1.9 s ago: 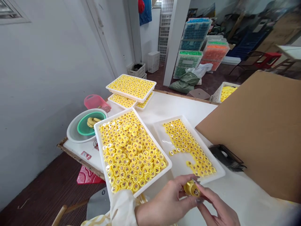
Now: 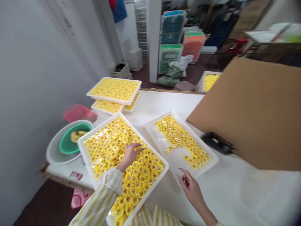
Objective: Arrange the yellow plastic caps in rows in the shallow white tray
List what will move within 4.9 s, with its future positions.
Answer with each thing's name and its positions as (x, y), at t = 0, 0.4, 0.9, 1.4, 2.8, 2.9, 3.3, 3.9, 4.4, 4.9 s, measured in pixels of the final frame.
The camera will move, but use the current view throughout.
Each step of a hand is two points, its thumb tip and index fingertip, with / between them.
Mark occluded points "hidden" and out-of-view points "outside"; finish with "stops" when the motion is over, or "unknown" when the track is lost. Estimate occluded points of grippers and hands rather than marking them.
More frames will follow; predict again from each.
handful of yellow plastic caps: hidden (193, 163) (193, 163) (190, 159) (184, 159) (183, 158) (184, 159) (181, 156) (143, 142) hidden
left hand: (142, 147)/(143, 146) (140, 150)/(141, 150) (140, 152)/(140, 150) (139, 154)/(140, 151) (130, 158)/(132, 154) (132, 156)/(134, 150) (140, 156)/(141, 157) (134, 160)/(137, 155) (131, 161)/(135, 155) (127, 149)/(131, 143)
right hand: (181, 178)/(182, 171) (196, 169)/(199, 167) (194, 166)/(199, 169) (186, 160)/(198, 157) (177, 159)/(183, 156) (177, 159)/(182, 156) (178, 158)/(184, 156) (178, 157)/(181, 154) (141, 147)/(140, 141) (134, 155)/(133, 143)

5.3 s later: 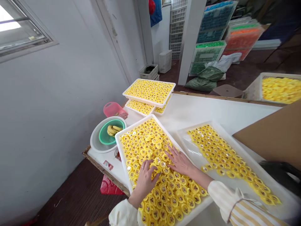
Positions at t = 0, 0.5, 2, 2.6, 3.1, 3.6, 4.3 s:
yellow plastic cap: hidden hidden hidden (185, 209) outside hidden hidden
left hand: (156, 172)/(157, 169) (153, 174)/(158, 167) (158, 176)/(160, 169) outside/(193, 207) outside outside (169, 166)/(169, 165)
right hand: (169, 164)/(165, 152) (168, 174)/(162, 170) (182, 185)/(183, 177) (205, 205)/(199, 194) outside outside/(195, 204) (213, 213)/(203, 198)

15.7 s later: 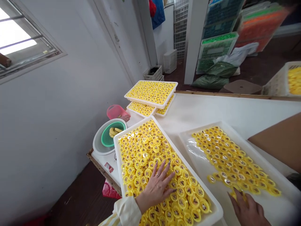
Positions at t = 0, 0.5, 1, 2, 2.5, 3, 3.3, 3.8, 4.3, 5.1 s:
handful of yellow plastic caps: (238, 195) (168, 152) hidden hidden hidden hidden hidden hidden hidden hidden
left hand: (174, 192)/(176, 173) (159, 181)/(161, 167) (151, 139)/(155, 134) (143, 162)/(143, 153) (143, 170)/(147, 166) (148, 179)/(150, 171) (146, 175)/(149, 169) (143, 166)/(146, 162) (144, 152)/(147, 152) (136, 155)/(141, 150)
right hand: (231, 200)/(230, 185) (165, 158)/(163, 151) (162, 161)/(162, 150) (156, 152)/(155, 149) (152, 163)/(151, 160) (157, 183)/(155, 180) (152, 181)/(155, 178) (152, 154)/(149, 148) (155, 149)/(149, 146) (139, 161)/(139, 156)

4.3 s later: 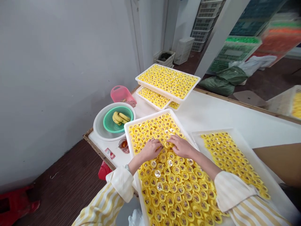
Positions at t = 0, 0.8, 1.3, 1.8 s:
left hand: (162, 148)/(164, 148) (152, 149)/(157, 144) (150, 161)/(153, 153) (160, 169)/(167, 157)
right hand: (174, 146)/(167, 142) (156, 157)/(155, 151) (162, 160)/(158, 151) (213, 174)/(221, 166)

